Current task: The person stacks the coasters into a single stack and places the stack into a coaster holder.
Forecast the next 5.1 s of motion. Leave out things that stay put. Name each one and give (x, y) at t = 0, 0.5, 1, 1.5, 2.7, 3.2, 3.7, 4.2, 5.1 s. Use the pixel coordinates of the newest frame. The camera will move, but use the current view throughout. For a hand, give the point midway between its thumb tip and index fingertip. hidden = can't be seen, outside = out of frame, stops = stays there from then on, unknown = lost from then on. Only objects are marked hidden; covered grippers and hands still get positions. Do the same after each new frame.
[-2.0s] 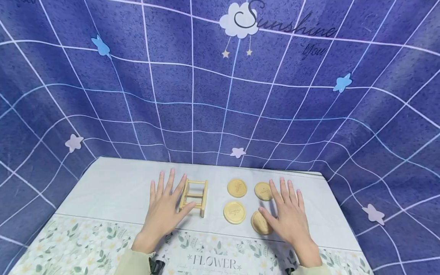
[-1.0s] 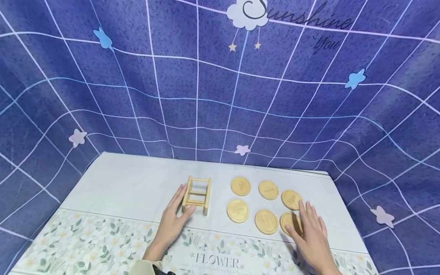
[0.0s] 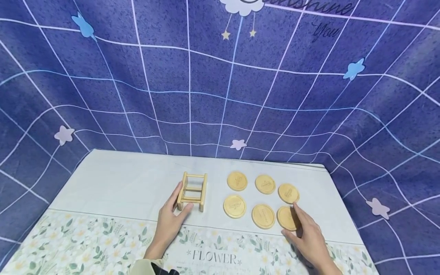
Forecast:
round wooden coaster: (288, 218) (288, 218) (287, 219) (288, 219) (287, 220) (286, 218) (283, 216) (278, 213) (273, 213)
right hand: (283, 217) (283, 218) (284, 217) (284, 217) (283, 216) (283, 216) (279, 214) (275, 211) (269, 210)

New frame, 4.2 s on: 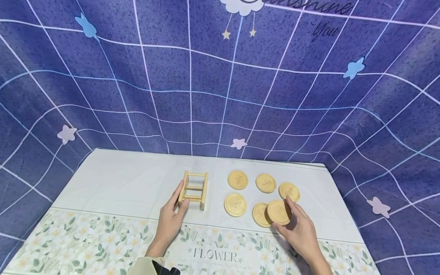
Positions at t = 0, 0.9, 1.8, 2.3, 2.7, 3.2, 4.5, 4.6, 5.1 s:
round wooden coaster: (278, 212) (273, 211) (269, 211) (267, 211) stops
right hand: (275, 210) (270, 208) (266, 208) (263, 208) (263, 209) (261, 210) stops

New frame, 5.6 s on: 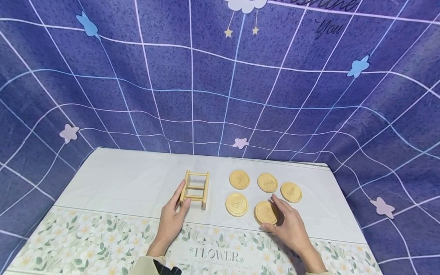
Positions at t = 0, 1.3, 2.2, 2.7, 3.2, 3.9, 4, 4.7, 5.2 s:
right hand: (261, 210) (251, 209) (243, 207) (238, 205) (236, 205) (236, 204) stops

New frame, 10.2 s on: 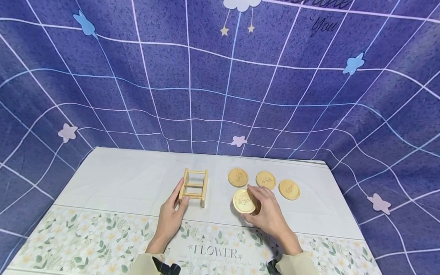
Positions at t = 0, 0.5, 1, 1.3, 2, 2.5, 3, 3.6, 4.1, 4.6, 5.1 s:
round wooden coaster: (245, 201) (248, 202) (252, 204) (254, 204) (259, 206) (262, 207) (264, 207) stops
right hand: (240, 201) (244, 201) (248, 202) (250, 203) (255, 204) (258, 206) (260, 207) stops

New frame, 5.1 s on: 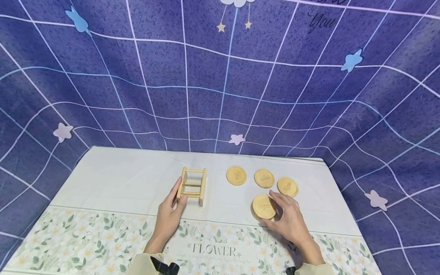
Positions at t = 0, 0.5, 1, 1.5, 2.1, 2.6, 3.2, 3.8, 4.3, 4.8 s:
right hand: (260, 207) (262, 206) (269, 203) (275, 199) (279, 195) (282, 194) (284, 192) (285, 188) stops

